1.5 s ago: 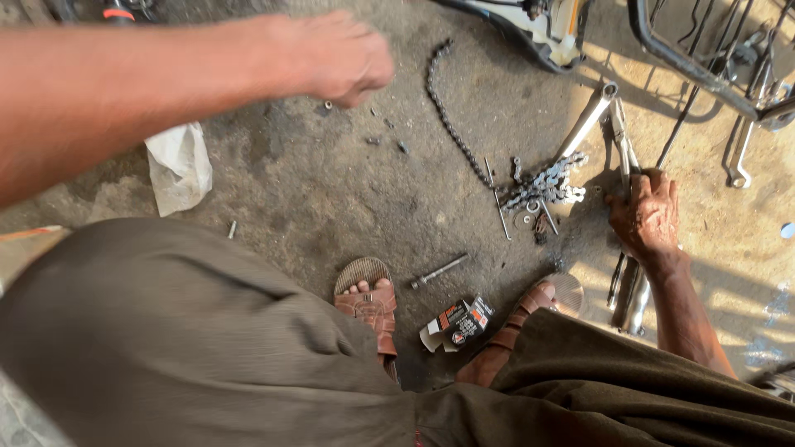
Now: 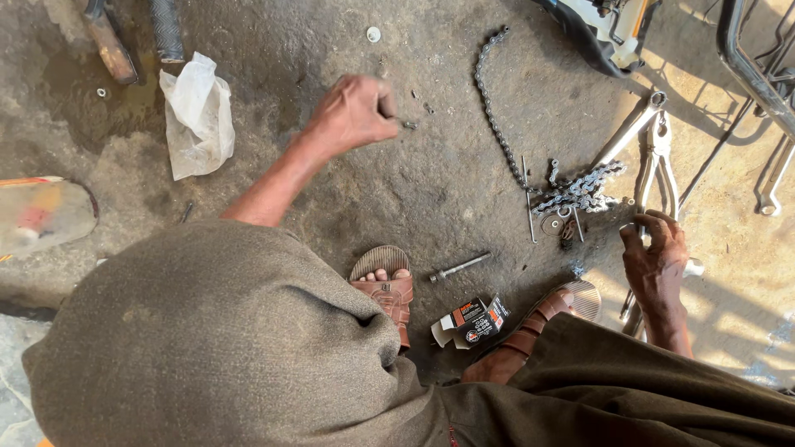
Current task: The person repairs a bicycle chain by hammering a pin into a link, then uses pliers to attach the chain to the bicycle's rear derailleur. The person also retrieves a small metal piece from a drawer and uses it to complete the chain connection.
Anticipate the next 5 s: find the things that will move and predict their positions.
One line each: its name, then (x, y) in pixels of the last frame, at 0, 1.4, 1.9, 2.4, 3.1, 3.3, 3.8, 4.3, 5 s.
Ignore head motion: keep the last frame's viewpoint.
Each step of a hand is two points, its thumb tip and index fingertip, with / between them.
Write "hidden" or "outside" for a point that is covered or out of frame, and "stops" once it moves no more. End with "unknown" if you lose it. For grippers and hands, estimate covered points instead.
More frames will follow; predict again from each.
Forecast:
translucent plastic jar of small parts: (40, 216) (40, 216) (40, 216) (40, 216) (40, 216) (18, 170) outside outside hidden
left hand: (393, 119)/(388, 119) (291, 162)/(285, 161) outside outside outside unknown

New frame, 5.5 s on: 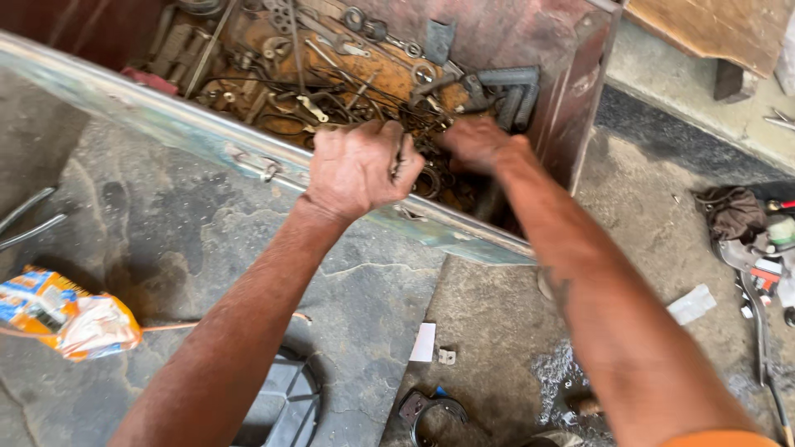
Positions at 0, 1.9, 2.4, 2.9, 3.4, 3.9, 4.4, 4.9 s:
left hand: (408, 142)/(388, 152) outside outside outside outside outside outside outside
right hand: (458, 152)/(445, 148) outside outside outside outside outside outside outside

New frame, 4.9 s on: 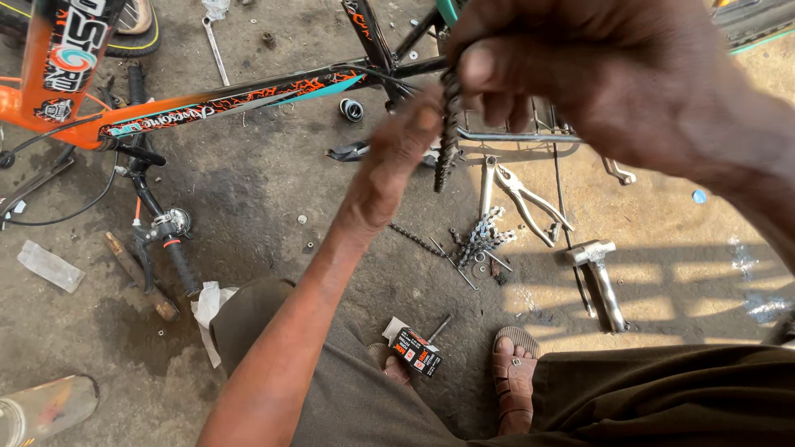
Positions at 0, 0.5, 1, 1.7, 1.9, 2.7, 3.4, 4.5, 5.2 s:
short length of bicycle chain: (448, 118) (513, 158) (506, 163) (425, 132) (416, 136) (443, 163) (419, 290) (386, 290) (415, 276)
left hand: (428, 114)/(471, 143) (467, 195)/(495, 174) (489, 191)/(500, 168) (408, 118)/(409, 92) (394, 121)/(396, 96) (409, 157)/(400, 132) (488, 193)/(491, 188) (424, 261)/(428, 255) (457, 245)/(458, 241)

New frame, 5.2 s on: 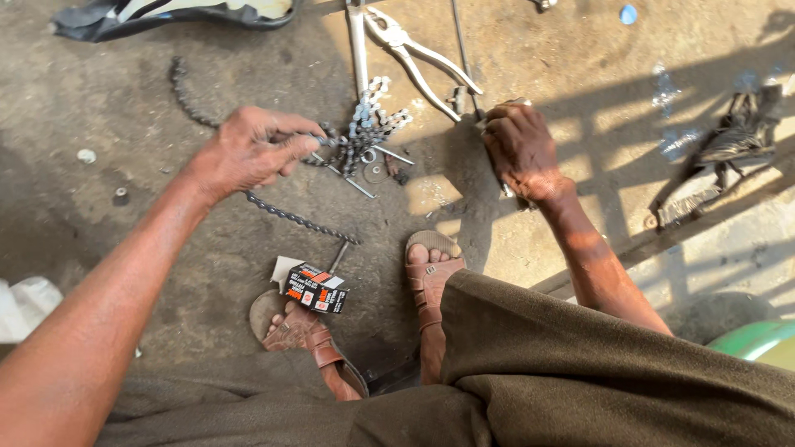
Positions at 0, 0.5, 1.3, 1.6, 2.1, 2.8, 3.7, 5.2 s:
steel hammer: (514, 143) (599, 185) (595, 189) (595, 189) (595, 189) (595, 189) (580, 191) (583, 110)
short length of bicycle chain: (267, 205) (383, 192) (448, 172) (471, 152) (477, 152) (476, 149) (471, 155) (470, 159)
left hand: (316, 146)/(320, 138) (431, 140)/(432, 136) (499, 139)/(495, 140) (489, 131)/(496, 119) (495, 113)/(494, 103) (494, 116)/(494, 105) (488, 115)/(484, 117) (479, 122)/(478, 123)
right hand: (484, 128)/(486, 122) (545, 135)/(550, 141) (512, 141)/(519, 134) (531, 114)/(534, 116) (529, 109)/(534, 105) (528, 111)/(534, 105) (566, 215)/(592, 190) (555, 150)/(579, 119)

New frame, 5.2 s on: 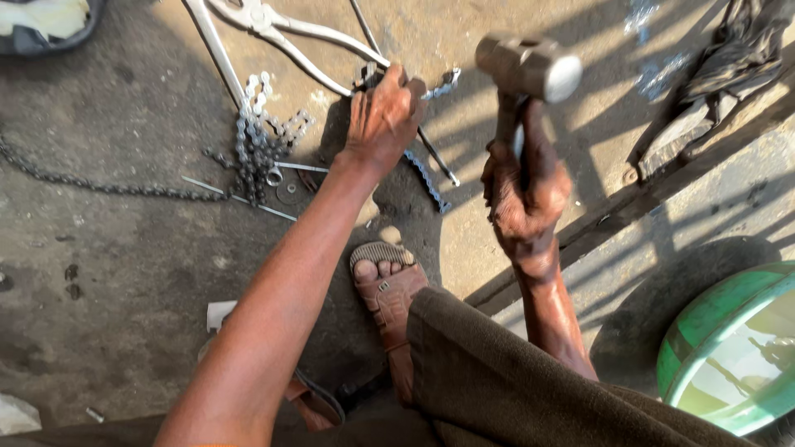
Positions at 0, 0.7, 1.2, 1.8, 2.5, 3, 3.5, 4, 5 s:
steel hammer: (524, 93) (465, 106) (512, 144) (491, 139) (498, 135) (511, 131) stops
thin metal punch pin: (302, 166) (302, 166) (302, 166) (302, 166) (302, 166) (302, 166) (301, 201) (486, 151) (463, 79)
left hand: (413, 102)/(411, 103) (414, 106)/(415, 105) (408, 101)/(421, 81) (415, 101)/(414, 96) (412, 108)/(423, 78) (414, 97)/(431, 64) (412, 102)/(428, 74) (401, 105)/(429, 82) (408, 103)/(421, 88)
right hand: (495, 151)/(520, 106) (475, 153)/(482, 105) (521, 173)/(524, 139) (497, 163)/(505, 124) (521, 160)/(528, 127) (309, 205)/(298, 152) (331, 234)/(319, 200) (487, 183)/(489, 157) (470, 76)/(472, 65)

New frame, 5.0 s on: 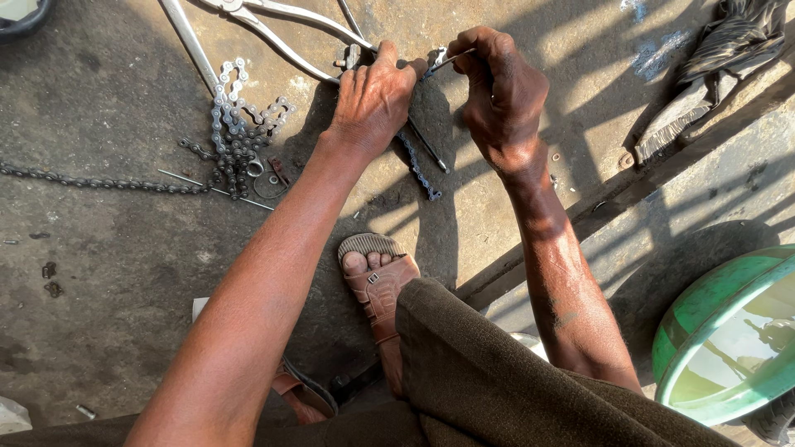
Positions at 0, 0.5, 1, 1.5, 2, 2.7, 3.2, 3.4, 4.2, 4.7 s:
steel hammer: (498, 105) (498, 105) (498, 105) (498, 105) (506, 105) (564, 100) (558, 72) (537, 46) (496, 55) (520, 140)
thin metal punch pin: (453, 57) (448, 61) (435, 69) (446, 68) (458, 69) (461, 71) (462, 71) (458, 64) (442, 62) (432, 60)
left hand: (397, 85)/(411, 69) (396, 88)/(409, 74) (395, 80)/(399, 74) (436, 73)/(441, 66) (427, 75)/(444, 65) (427, 71)/(448, 64) (427, 61)/(444, 62) (433, 60)/(432, 76) (431, 60)/(429, 95) (421, 83)/(420, 37)
right hand: (460, 52)/(461, 41) (462, 53)/(462, 43) (457, 63)/(449, 54) (460, 66)/(449, 45) (508, 107)/(529, 66) (555, 139)/(579, 78) (532, 126)/(534, 76) (520, 97)/(538, 32) (503, 120)/(515, 71) (522, 167)/(539, 137)

